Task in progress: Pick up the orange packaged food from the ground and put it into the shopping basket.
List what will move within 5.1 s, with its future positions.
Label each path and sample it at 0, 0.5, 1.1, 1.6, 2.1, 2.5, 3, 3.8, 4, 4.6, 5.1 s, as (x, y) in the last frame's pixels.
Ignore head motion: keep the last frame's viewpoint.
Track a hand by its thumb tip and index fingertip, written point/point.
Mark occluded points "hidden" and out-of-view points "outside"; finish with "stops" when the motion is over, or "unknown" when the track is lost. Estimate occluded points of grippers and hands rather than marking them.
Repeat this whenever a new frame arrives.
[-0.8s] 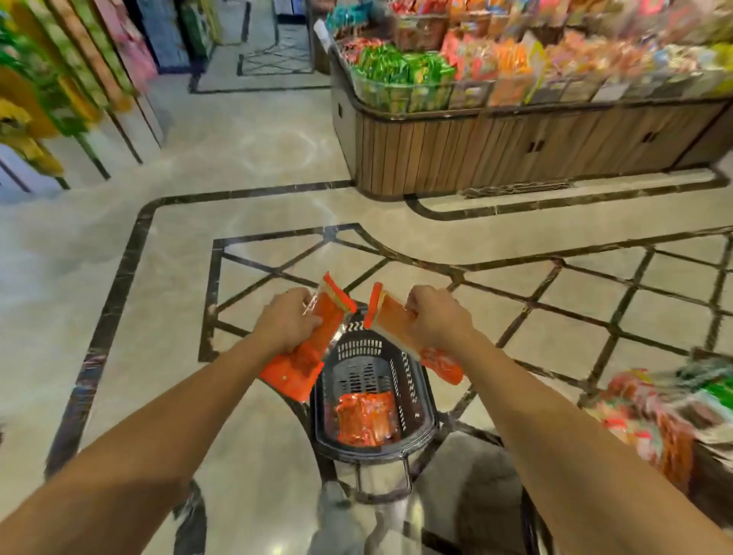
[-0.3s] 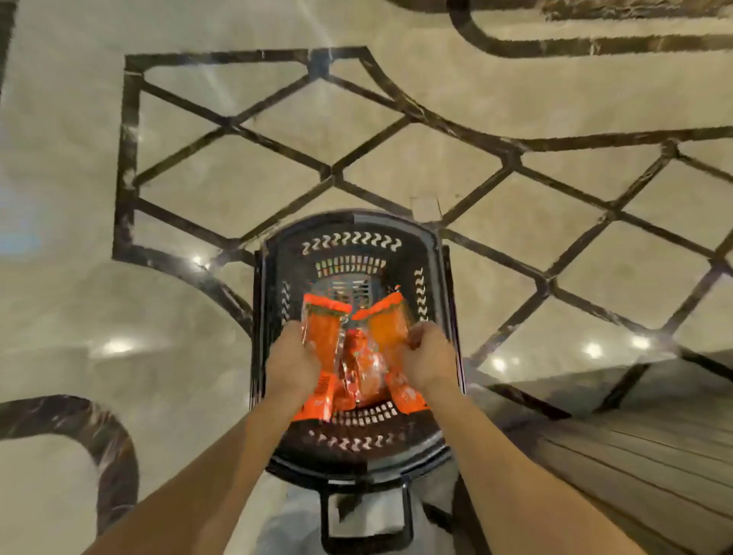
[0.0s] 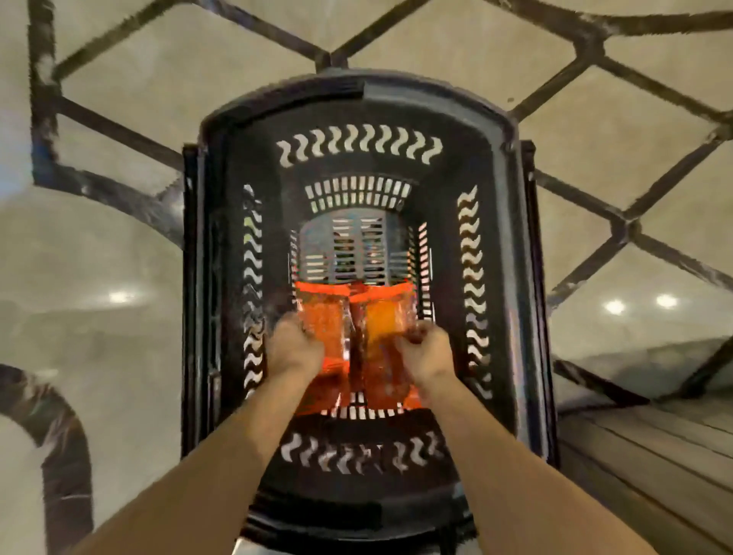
orange snack packet: (323, 347) (293, 355) hidden hidden hidden hidden hidden hidden hidden hidden hidden
left hand: (312, 338)/(311, 330) (252, 197)/(267, 184) unknown
right hand: (395, 344)/(398, 337) (386, 198)/(387, 197) unknown

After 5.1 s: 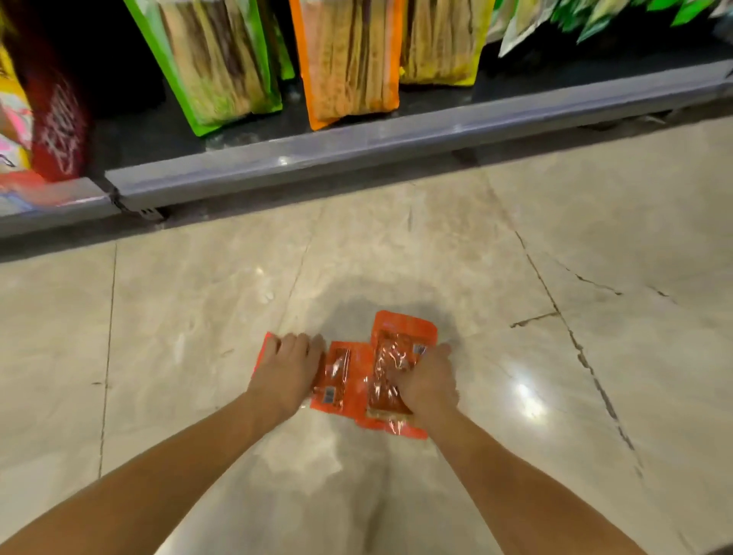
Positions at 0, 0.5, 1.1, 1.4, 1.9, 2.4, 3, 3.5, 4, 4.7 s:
orange snack packet: (313, 375) (332, 211) hidden hidden hidden hidden hidden hidden hidden outside
orange snack packet: (397, 373) (634, 220) hidden hidden hidden hidden hidden hidden hidden hidden
left hand: (284, 394)/(301, 358) (361, 208)/(314, 181) unknown
right hand: (387, 371)/(425, 358) (655, 155)/(670, 209) unknown

